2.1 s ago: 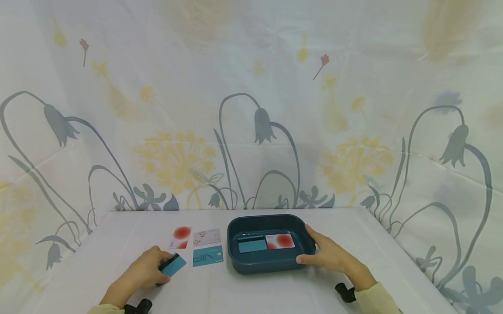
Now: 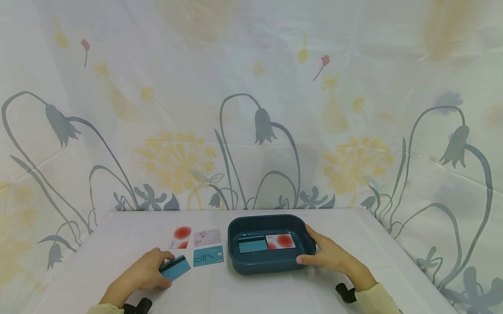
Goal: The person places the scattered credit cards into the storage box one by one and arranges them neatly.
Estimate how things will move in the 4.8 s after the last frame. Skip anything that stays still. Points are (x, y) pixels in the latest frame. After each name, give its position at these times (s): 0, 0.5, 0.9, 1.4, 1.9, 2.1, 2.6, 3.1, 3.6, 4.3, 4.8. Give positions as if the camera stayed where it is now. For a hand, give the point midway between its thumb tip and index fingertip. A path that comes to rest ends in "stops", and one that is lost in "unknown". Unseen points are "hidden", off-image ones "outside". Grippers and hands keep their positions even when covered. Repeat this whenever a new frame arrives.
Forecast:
teal card with black stripe: (175, 268) (179, 260) (192, 248) (218, 238) (243, 236) (249, 237) (262, 239) (272, 243) (274, 242) (275, 235) (275, 236)
left hand: (177, 270) (182, 262) (193, 249) (219, 238) (244, 236) (252, 236) (264, 239) (274, 242) (275, 242) (276, 235) (273, 229)

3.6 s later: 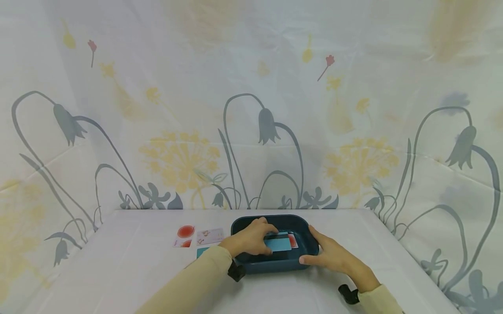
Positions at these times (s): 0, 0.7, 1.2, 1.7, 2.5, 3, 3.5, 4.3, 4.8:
teal card with black stripe: (277, 242) (278, 235) (278, 236) (275, 234) (275, 235) (277, 243) (272, 244) (284, 248) (287, 252)
left hand: (277, 242) (279, 235) (276, 229) (274, 227) (275, 229) (276, 238) (270, 235) (280, 241) (284, 245)

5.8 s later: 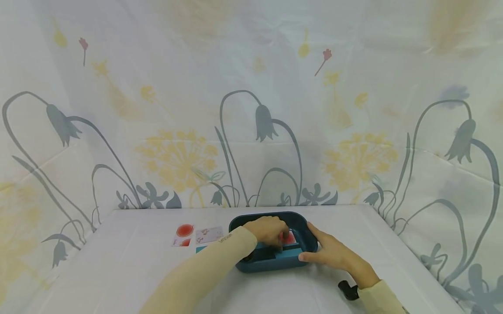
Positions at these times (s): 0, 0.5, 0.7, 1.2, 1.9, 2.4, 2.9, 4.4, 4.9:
left hand: (286, 244) (286, 236) (285, 232) (272, 229) (237, 229) (209, 233) (190, 233) (179, 238) (178, 238)

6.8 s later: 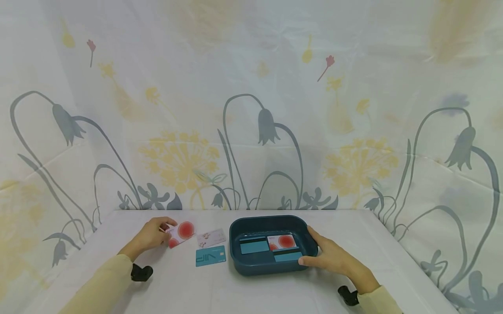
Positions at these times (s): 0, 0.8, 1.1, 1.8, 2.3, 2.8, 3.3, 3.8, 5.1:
white card with red circles: (181, 234) (198, 221) (207, 218) (224, 215) (240, 222) (253, 233) (259, 245) (260, 251) (260, 255)
left hand: (176, 230) (194, 219) (203, 216) (220, 212) (236, 218) (248, 228) (255, 239) (256, 244) (255, 249)

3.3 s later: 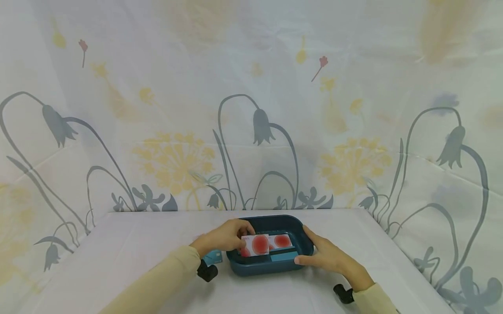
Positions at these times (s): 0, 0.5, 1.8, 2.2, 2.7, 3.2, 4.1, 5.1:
white card with red circles: (255, 245) (256, 251) (256, 255) (256, 256) stops
left hand: (251, 239) (253, 244) (251, 249) (252, 251) (252, 252) (253, 251) (228, 228) (207, 242)

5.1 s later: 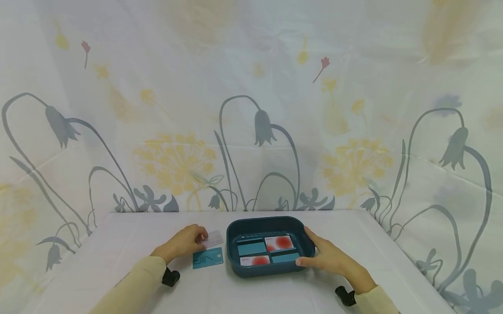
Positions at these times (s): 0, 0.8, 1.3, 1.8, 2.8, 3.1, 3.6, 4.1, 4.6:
pale pink patterned card: (210, 239) (209, 239) (209, 238) (209, 237) (208, 235) (205, 229) (215, 221) (240, 222) (254, 227)
left hand: (208, 243) (206, 240) (207, 240) (209, 238) (206, 236) (205, 231) (216, 221) (238, 223) (253, 228)

